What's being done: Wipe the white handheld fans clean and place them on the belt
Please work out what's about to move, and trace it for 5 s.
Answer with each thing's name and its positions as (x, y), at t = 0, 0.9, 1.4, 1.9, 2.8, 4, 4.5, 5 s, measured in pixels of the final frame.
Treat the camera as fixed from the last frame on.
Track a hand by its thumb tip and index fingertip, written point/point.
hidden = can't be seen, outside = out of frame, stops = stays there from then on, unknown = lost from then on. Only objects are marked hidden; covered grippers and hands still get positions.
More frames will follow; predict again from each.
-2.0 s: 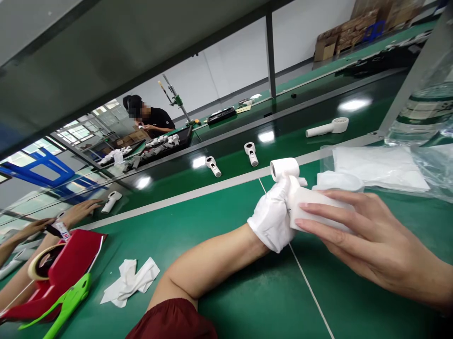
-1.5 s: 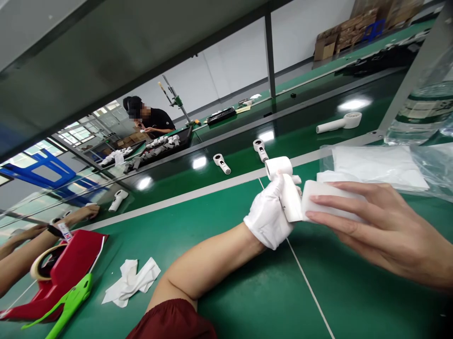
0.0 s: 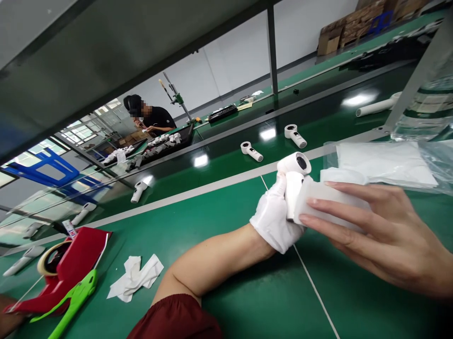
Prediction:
white cleaning sponge: (327, 204) (373, 152) (363, 207) (336, 186) (358, 196) (368, 186) (363, 186) hidden
white handheld fan: hidden (314, 177) (369, 186) (367, 194) hidden (266, 145) (264, 140) (264, 140)
white handheld fan: (139, 191) (139, 191) (139, 191) (139, 191) (139, 191) (139, 191) (188, 146) (244, 137)
left hand: (283, 173)/(303, 177) (343, 190)/(329, 192) (357, 209)/(350, 217) (381, 220)/(358, 204) (339, 174)/(313, 155) (270, 162)/(270, 152) (219, 155)/(210, 150) (263, 159)/(258, 160)
right hand: (337, 224)/(310, 219) (368, 182)/(362, 158) (328, 207)/(320, 185) (328, 217)/(317, 193) (327, 223)/(324, 195) (352, 183)/(347, 172) (357, 182)/(359, 149) unknown

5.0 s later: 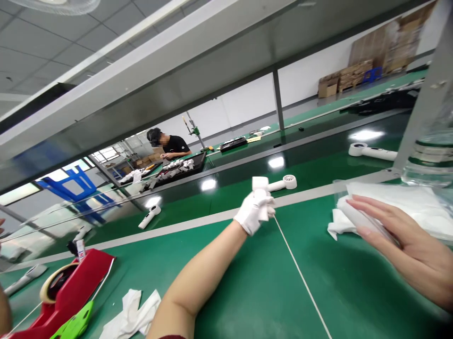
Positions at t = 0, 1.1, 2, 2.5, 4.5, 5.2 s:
white cleaning sponge: hidden (361, 225) (353, 224) (363, 220) (338, 254) (354, 235)
white handheld fan: (261, 195) (331, 248) (338, 247) (326, 252) (305, 228) (296, 225)
left hand: (273, 194)/(268, 194) (359, 265)/(341, 267) (306, 230)/(303, 238) (333, 228)/(342, 255) (297, 215)/(336, 236) (283, 207)/(315, 219)

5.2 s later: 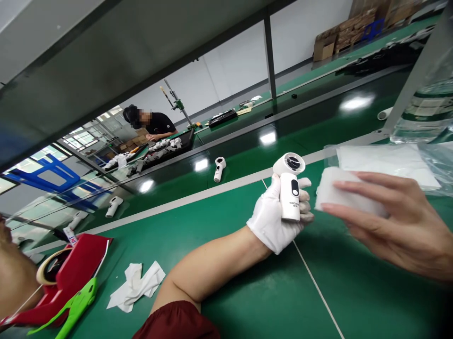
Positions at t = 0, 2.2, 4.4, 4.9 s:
white cleaning sponge: (345, 192) (391, 162) hidden outside
white handheld fan: (290, 186) (349, 234) (351, 109) (351, 109)
white handheld fan: (219, 169) (219, 169) (219, 169) (334, 123)
left hand: (274, 174)/(306, 181) (370, 278)/(347, 263) unknown
right hand: (346, 216)/(329, 209) (346, 189)/(352, 164) unknown

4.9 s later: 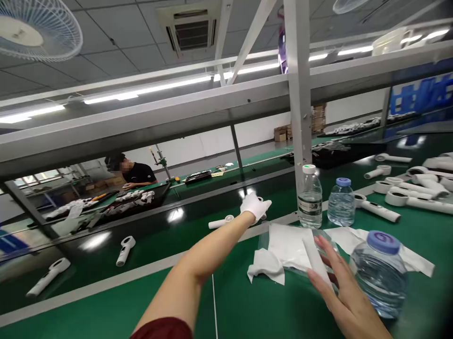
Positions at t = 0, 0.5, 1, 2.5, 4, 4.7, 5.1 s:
white cleaning sponge: (317, 261) (311, 278) (276, 249) (244, 270) (237, 296) (233, 298) (233, 296)
white handheld fan: (261, 207) (263, 202) (237, 266) (243, 274) (227, 268) (226, 266) (229, 262)
left hand: (272, 202)/(259, 194) (270, 203)/(271, 204) (231, 268)/(245, 268) (224, 273)/(229, 273) (214, 252)/(228, 267) (219, 256)/(229, 274) (214, 253)/(231, 261)
right hand: (312, 269)/(317, 238) (309, 294)/(298, 260) (274, 264)/(266, 239) (250, 292)/(231, 276) (243, 319)/(216, 311) (239, 320)/(212, 317) (240, 315)/(214, 314)

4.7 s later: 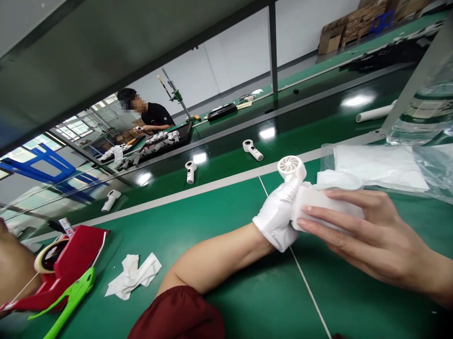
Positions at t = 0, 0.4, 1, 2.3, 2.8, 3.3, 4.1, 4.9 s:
white cleaning sponge: (324, 208) (325, 206) (341, 188) (359, 202) (345, 189) (355, 182) (371, 172) (342, 187)
white handheld fan: (292, 184) (297, 180) (280, 171) (336, 183) (352, 238) (371, 250) (335, 216) (253, 154)
left hand: (288, 173)/(314, 187) (281, 169)/(316, 174) (282, 167)/(297, 171) (377, 229)/(341, 215) (329, 203)/(327, 202) (343, 216)/(342, 198) (302, 180)/(332, 199) (259, 160)/(256, 158)
right hand: (326, 226)/(303, 222) (328, 222)/(309, 220) (333, 208)/(320, 198) (339, 207)/(322, 179) (330, 216)/(321, 211) unknown

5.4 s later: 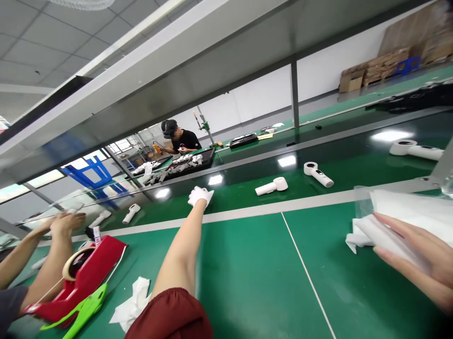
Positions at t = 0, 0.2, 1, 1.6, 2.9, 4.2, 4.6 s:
white cleaning sponge: (391, 245) (392, 245) (395, 245) (390, 232) (412, 247) (398, 236) (391, 244)
white handheld fan: (201, 194) (229, 204) (347, 247) (360, 264) (364, 270) (348, 244) (351, 265)

